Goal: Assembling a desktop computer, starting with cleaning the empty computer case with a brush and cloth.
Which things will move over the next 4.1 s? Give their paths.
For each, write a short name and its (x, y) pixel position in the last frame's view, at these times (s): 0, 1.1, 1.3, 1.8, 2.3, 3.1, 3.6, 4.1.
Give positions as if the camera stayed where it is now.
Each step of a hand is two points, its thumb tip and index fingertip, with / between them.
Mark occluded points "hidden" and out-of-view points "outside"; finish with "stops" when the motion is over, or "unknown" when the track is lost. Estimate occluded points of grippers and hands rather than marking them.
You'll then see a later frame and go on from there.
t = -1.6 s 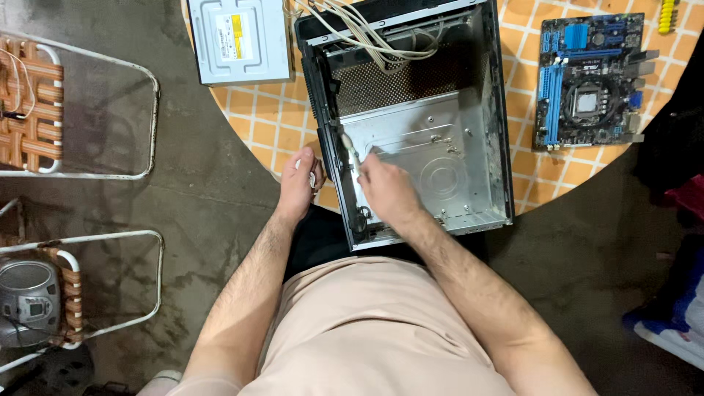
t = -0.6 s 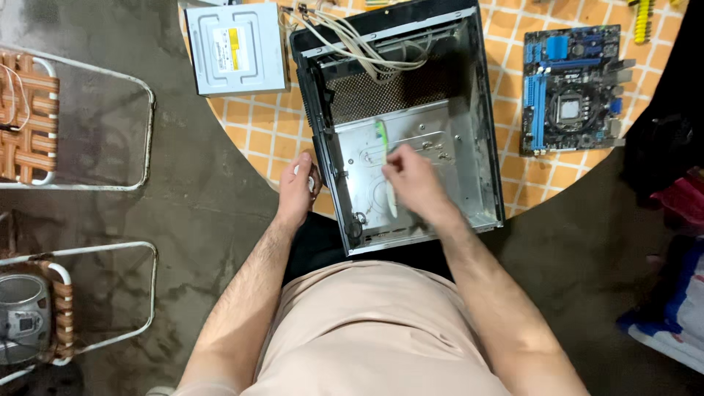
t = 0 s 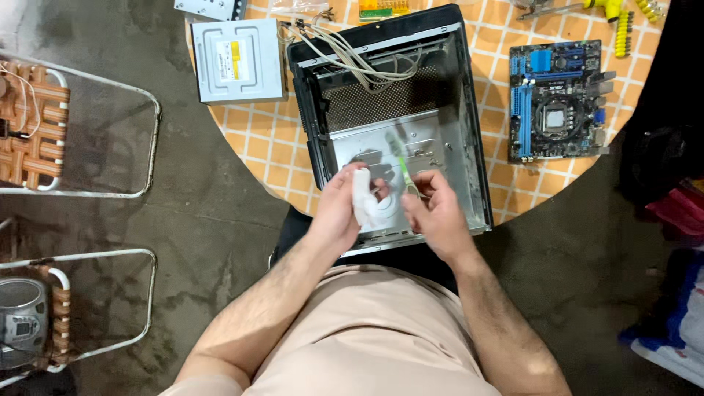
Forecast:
green and white toothbrush: (410, 185) (435, 173) (436, 175) (432, 187) (423, 200) (425, 199) (435, 207) (406, 196)
white tissue cloth: (365, 200) (397, 202) (397, 203) (387, 195) (392, 205) (388, 230) (391, 233) (390, 227)
left hand: (356, 169)/(364, 167) (371, 203)/(377, 182) (365, 198)/(382, 183) (377, 189)/(380, 172) (348, 178)/(385, 184) (378, 204)/(386, 197) (382, 214)/(383, 197) (386, 229)/(383, 214)
right hand: (403, 198)/(408, 185) (416, 193)/(422, 181) (416, 193)/(423, 181) (417, 204)/(421, 194) (421, 196)/(422, 196) (425, 198)/(425, 194) (434, 211)/(436, 205) (395, 224)/(398, 212)

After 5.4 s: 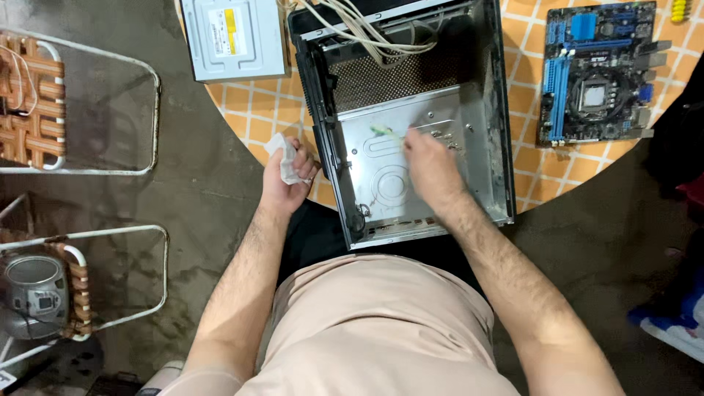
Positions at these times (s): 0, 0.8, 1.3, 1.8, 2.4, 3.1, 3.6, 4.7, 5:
green and white toothbrush: (405, 141) (409, 186) (411, 191) (420, 188) (424, 185) (408, 162) (400, 188) (416, 123) (411, 140)
right hand: (406, 156)/(405, 155) (410, 198)/(405, 195) (421, 198)/(412, 194) (429, 196)/(422, 193) (431, 191)/(423, 188) (418, 174)/(410, 167) (404, 200)/(392, 191) (423, 134)/(422, 127) (420, 150)/(415, 145)

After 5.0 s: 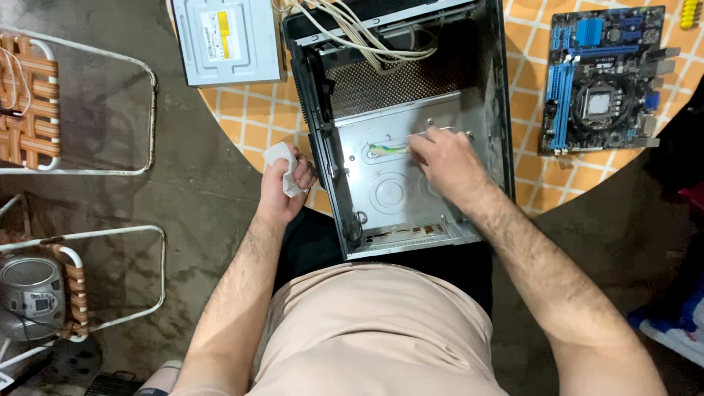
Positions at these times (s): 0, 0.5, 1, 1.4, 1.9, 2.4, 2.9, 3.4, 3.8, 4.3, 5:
green and white toothbrush: (409, 147) (413, 167) (410, 177) (437, 200) (395, 206) (391, 221) (402, 213) (415, 213) (403, 224) (408, 224) (389, 210)
white tissue cloth: (284, 166) (284, 165) (280, 171) (343, 180) (358, 188) (371, 183) (368, 188) (362, 185) (362, 193) (363, 193) (359, 186)
left hand: (296, 167)/(293, 154) (296, 166)/(293, 154) (270, 167)/(279, 156) (316, 183)/(336, 166) (315, 188)/(360, 153) (369, 186)/(380, 160) (365, 182)/(373, 163) (360, 181)/(368, 170) (371, 186)/(373, 172) (376, 190)/(373, 177) (373, 183)/(368, 166)
right hand: (418, 157)/(413, 152) (421, 173)/(415, 169) (413, 183)/(413, 178) (450, 210)/(443, 208) (403, 218)/(403, 213) (396, 226)/(398, 223) (411, 224)/(412, 223) (427, 226)/(421, 222) (408, 231)/(411, 230) (415, 228)/(414, 228) (396, 220)/(399, 219)

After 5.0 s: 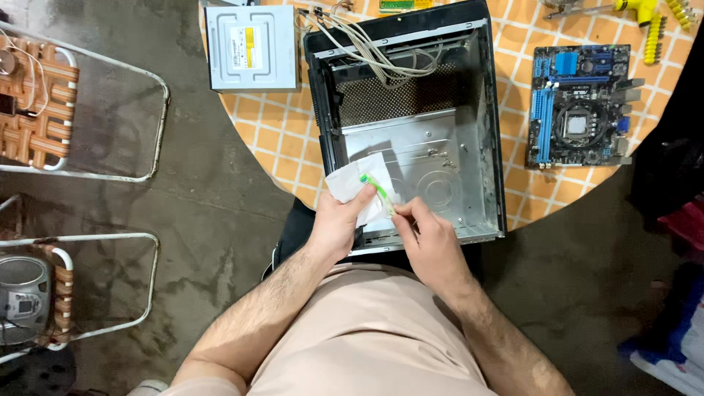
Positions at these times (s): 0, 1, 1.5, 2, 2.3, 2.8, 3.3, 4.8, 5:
green and white toothbrush: (389, 206) (386, 213) (426, 191) (421, 215) (422, 207) (423, 191) (423, 189) (407, 175) (412, 171)
white tissue cloth: (362, 186) (362, 195) (344, 189) (331, 169) (329, 171) (327, 174) (328, 177) (315, 177) (316, 176)
left hand: (375, 183)/(370, 169) (375, 190)/(379, 175) (352, 179)/(351, 164) (337, 168)/(337, 155) (335, 171)/(332, 155) (334, 174)/(332, 157) (332, 178)/(330, 160) (321, 178)/(323, 162) (322, 177)/(324, 159)
right hand: (396, 215)/(398, 216) (396, 225)/(390, 222) (431, 201)/(432, 197) (427, 212)/(424, 215) (420, 205)/(422, 207) (422, 192)/(424, 194) (424, 192)/(423, 194) (407, 174)/(408, 180) (416, 174)/(418, 177)

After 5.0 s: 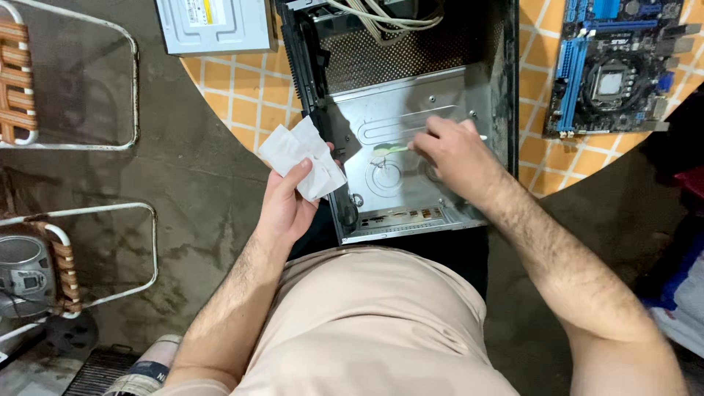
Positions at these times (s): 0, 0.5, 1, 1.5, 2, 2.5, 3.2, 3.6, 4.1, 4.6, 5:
green and white toothbrush: (414, 145) (415, 157) (420, 164) (393, 185) (387, 182) (422, 170) (484, 143) (522, 127) stops
white tissue cloth: (304, 158) (304, 160) (307, 160) (344, 159) (356, 165) (349, 165) (375, 170) (383, 169) (379, 167) (363, 141) (365, 148)
left hand: (310, 160)/(312, 137) (311, 163)/(312, 138) (313, 163)/(313, 137) (340, 166)/(344, 147) (321, 152)/(350, 144) (299, 146)/(345, 136) (368, 180)/(370, 156) (376, 178)/(377, 146) (342, 161)/(369, 130) (318, 170)/(311, 156) (320, 172)/(314, 160)
right hand: (419, 148)/(421, 152) (423, 162)/(421, 163) (422, 166)/(421, 166) (397, 193)/(391, 184) (394, 191)/(394, 190) (430, 178)/(427, 169) (471, 138)/(476, 131) (390, 188)/(400, 162) (379, 184)/(376, 168) (386, 158)/(363, 149) (390, 181)/(364, 163)

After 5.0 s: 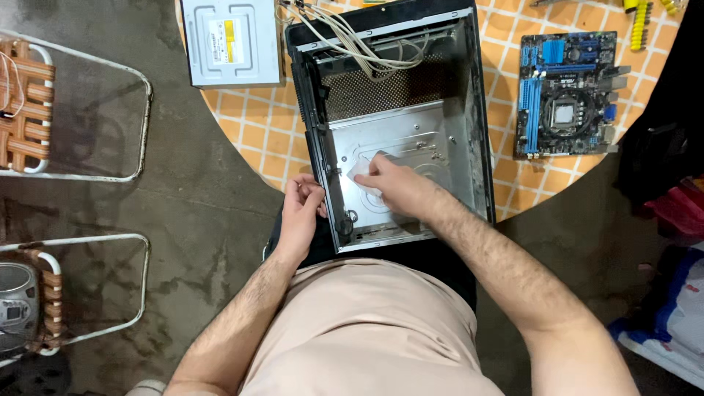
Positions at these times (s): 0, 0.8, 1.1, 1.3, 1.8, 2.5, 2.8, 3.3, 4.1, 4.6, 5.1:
white tissue cloth: (361, 168) (422, 158) (425, 137) (427, 147) (422, 154) (380, 202) (375, 217) (385, 216) (393, 214) (515, 22) outside
left hand: (320, 190)/(314, 179) (321, 190)/(316, 180) (322, 192)/(319, 182) (323, 195)/(324, 188) (321, 195)/(321, 186) (379, 216)/(372, 206) (364, 218)/(368, 216) (384, 217)/(383, 216) (386, 216)/(390, 206) (364, 202)/(364, 189) (354, 192)/(356, 189)
right hand: (383, 198)/(359, 182) (426, 172)/(422, 167) (428, 151)/(425, 139) (431, 161)/(428, 148) (425, 164)/(426, 152) (375, 205)/(380, 195) (369, 228)/(365, 205) (384, 221)/(383, 209) (392, 216)/(389, 200) (518, 28)/(522, 19) outside

